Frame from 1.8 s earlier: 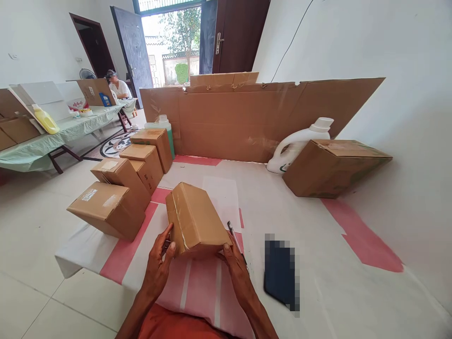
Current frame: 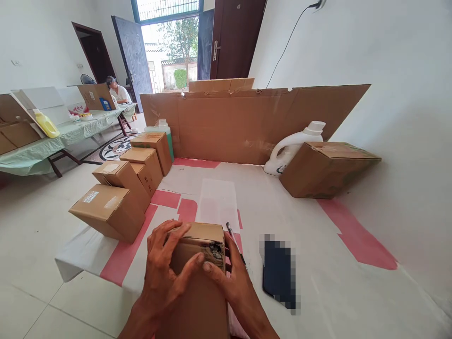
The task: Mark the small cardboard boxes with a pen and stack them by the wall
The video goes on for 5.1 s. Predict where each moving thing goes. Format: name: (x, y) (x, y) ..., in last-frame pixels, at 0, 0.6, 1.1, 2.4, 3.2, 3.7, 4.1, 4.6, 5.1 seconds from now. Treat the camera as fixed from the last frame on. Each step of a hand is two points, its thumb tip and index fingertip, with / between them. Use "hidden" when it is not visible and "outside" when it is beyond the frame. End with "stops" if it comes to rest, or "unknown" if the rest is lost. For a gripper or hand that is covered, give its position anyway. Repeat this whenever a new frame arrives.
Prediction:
plain cardboard box with a black-marked corner: (198, 281) (194, 290) (187, 299) (190, 304) (194, 302) (193, 303) (184, 307) (171, 312) (174, 313)
black and clear pen: (235, 242) (235, 242) (235, 244) (278, 255) (248, 238) stops
black smartphone: (280, 273) (280, 273) (280, 273) (280, 273) (276, 265) (280, 286) (238, 288) (211, 291) (218, 306)
left hand: (195, 248)/(187, 224) (196, 256)/(189, 253) (191, 266)/(192, 245) (197, 267)/(197, 244) (203, 265)/(202, 244) (200, 262)/(200, 244) (196, 258)/(199, 248) (185, 254)/(186, 260) (189, 253)/(194, 244)
right hand: (206, 259)/(220, 230) (202, 257)/(202, 236) (238, 255)/(241, 256) (241, 250)/(240, 258) (263, 267)/(282, 266) (273, 285)/(273, 280) (243, 301)/(221, 277) (232, 281)/(193, 287) (236, 296)/(210, 311)

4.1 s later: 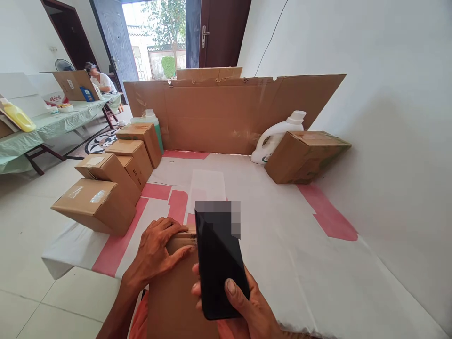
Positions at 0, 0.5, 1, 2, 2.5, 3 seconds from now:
plain cardboard box with a black-marked corner: (175, 287) (163, 293) (166, 293) (181, 285) (181, 268) (183, 266)
black smartphone: (221, 264) (196, 268) (204, 280) (262, 255) (266, 258) (265, 259)
left hand: (186, 243)/(189, 234) (176, 240)/(177, 246) (180, 239)/(185, 231) (180, 230)/(181, 224) (158, 219)/(162, 205) (149, 267)/(158, 245)
right hand: (227, 275)/(208, 257) (219, 259)/(183, 268) (222, 272)/(199, 288) (268, 242)/(256, 248) (274, 251)/(272, 255) (203, 301)/(202, 265)

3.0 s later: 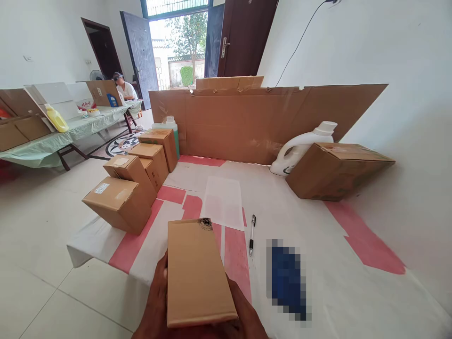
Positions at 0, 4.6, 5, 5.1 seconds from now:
plain cardboard box with a black-marked corner: (197, 273) (93, 230) stops
cardboard box with green print: (334, 171) (202, 194) (205, 198) (212, 204)
left hand: (165, 268)/(172, 247) (168, 219)/(171, 211) (178, 210)/(185, 211) (175, 216)/(184, 214)
right hand: (217, 313)/(216, 275) (226, 217)/(223, 205) (220, 231)/(223, 217) (229, 232)/(225, 221)

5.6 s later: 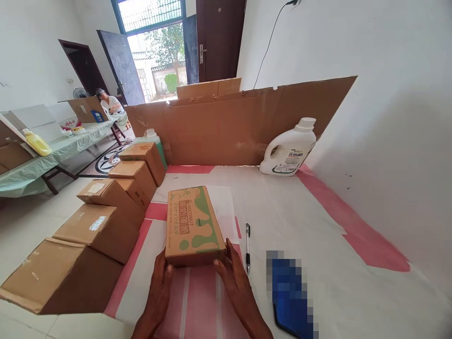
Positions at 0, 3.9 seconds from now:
cardboard box with green print: (193, 225) outside
black and clear pen: (248, 248) outside
left hand: (170, 261)/(174, 249) outside/(189, 308)
right hand: (217, 258)/(221, 240) (315, 316)/(293, 314)

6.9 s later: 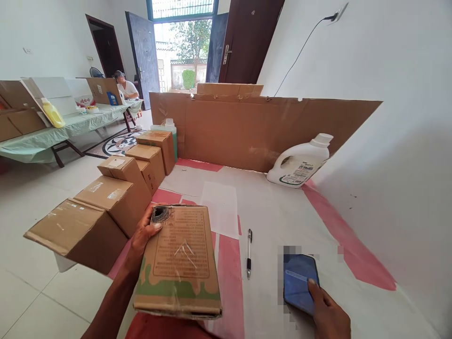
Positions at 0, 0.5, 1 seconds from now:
cardboard box with green print: (180, 261) (180, 247) (187, 246)
left hand: (161, 222)/(167, 205) (157, 234)/(161, 223) (160, 229)/(164, 230)

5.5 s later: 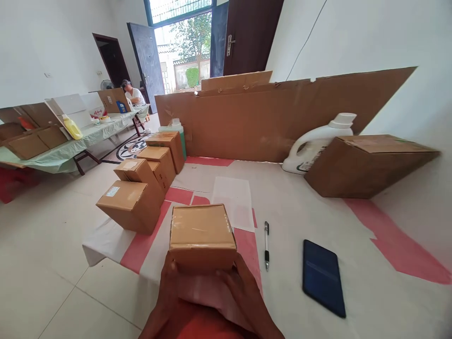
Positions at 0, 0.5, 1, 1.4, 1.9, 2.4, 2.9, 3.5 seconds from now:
plain cardboard box with a black-marked corner: (202, 238) (218, 225) (220, 226) (232, 230) (225, 197) (217, 263) (223, 288) (221, 283)
left hand: (171, 260)/(180, 249) (191, 241)/(200, 236) (187, 249)/(197, 235) (202, 242)/(199, 217) (206, 206)/(203, 193) (191, 234)/(192, 225) (235, 252)/(222, 242) (229, 245)/(214, 242)
right hand: (219, 268)/(221, 244) (249, 247)/(241, 233) (247, 255)/(238, 241) (265, 240)/(258, 224) (257, 190)/(241, 180) unknown

